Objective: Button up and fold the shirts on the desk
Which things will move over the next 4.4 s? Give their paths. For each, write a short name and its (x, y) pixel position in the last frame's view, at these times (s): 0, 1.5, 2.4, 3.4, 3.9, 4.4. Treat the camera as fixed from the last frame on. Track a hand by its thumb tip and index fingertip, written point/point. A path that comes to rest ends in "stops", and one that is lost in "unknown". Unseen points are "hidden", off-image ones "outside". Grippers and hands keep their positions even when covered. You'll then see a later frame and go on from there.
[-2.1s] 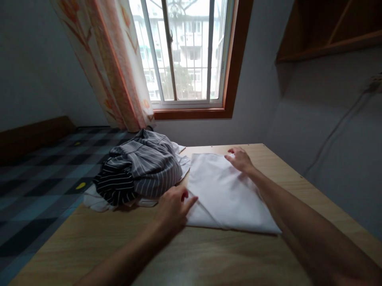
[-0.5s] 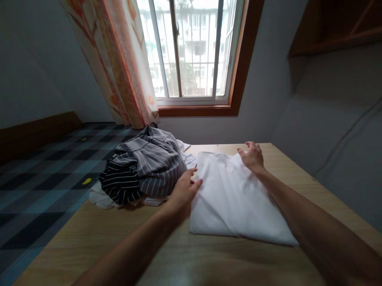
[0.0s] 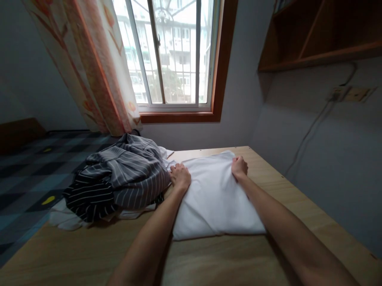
left hand: (185, 167)/(184, 166) (176, 231)/(173, 242) (220, 222)/(221, 198) (204, 169)/(198, 162) (199, 166)/(192, 161) (209, 171)/(207, 162)
right hand: (234, 159)/(233, 161) (271, 232)/(263, 234) (239, 173)/(239, 180) (208, 168)/(213, 162) (229, 168)/(234, 162) (208, 163)/(207, 160)

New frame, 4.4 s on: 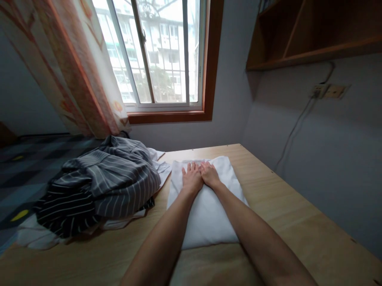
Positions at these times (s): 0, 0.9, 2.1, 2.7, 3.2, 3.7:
folded white shirt: (205, 201) (205, 201) (239, 156) (229, 161) stops
black striped shirt: (100, 185) (100, 185) (100, 185) (100, 185) (106, 186) (155, 201)
left hand: (201, 172)/(199, 163) (196, 183)/(194, 169) (240, 186)/(235, 171) (239, 199)/(234, 181) (110, 174)/(100, 175) (227, 222)/(229, 223)
right hand: (200, 164)/(199, 161) (224, 173)/(227, 164) (262, 175)/(258, 169) (261, 174)/(262, 168) (264, 176)/(264, 171) (242, 184)/(241, 171)

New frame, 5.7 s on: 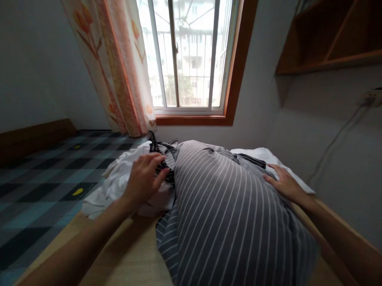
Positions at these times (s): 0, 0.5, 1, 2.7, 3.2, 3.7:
black striped shirt: (230, 211) (228, 211) (249, 219) hidden (222, 209) (215, 205)
left hand: (166, 171)/(166, 161) (181, 236)/(179, 246) unknown
right hand: (259, 172)/(260, 164) (286, 191)/(282, 187) (298, 182)/(296, 180) unknown

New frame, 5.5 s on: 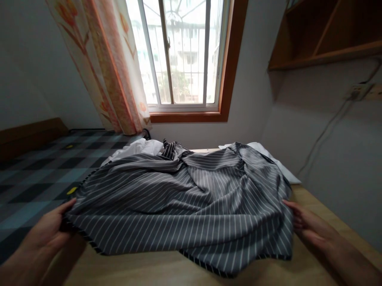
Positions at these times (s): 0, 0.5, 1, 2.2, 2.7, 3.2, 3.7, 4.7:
black striped shirt: (200, 203) (226, 207) (226, 214) (219, 208) (219, 208) (216, 203) (210, 199) (206, 196)

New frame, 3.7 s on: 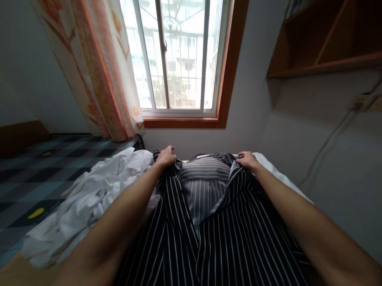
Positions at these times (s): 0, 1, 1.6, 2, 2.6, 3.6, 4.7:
black striped shirt: (209, 226) (205, 223) (212, 242) (212, 242) (208, 229) (209, 222) (213, 232)
left hand: (172, 155)/(174, 149) (197, 160)/(199, 158) outside/(203, 252) (204, 203)/(203, 191) (187, 190)/(190, 188) unknown
right hand: (237, 158)/(237, 153) (209, 168)/(206, 159) outside/(222, 280) (223, 194)/(220, 185) (218, 181)/(215, 181) (216, 152)/(214, 151) (206, 175)/(209, 175)

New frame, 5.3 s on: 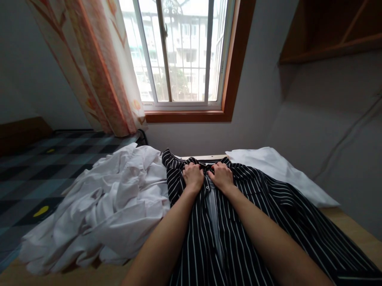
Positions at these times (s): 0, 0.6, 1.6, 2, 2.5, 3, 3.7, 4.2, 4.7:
left hand: (201, 169)/(201, 169) (204, 170)/(205, 171) (211, 168)/(211, 168) (207, 165)/(208, 166) (203, 165)/(204, 166) (203, 165)/(204, 167) (207, 166)/(208, 167) stops
right hand: (209, 170)/(211, 169) (220, 165)/(215, 162) (213, 162)/(210, 163) (210, 165)/(209, 165) (212, 163)/(212, 163) (210, 165)/(209, 165) stops

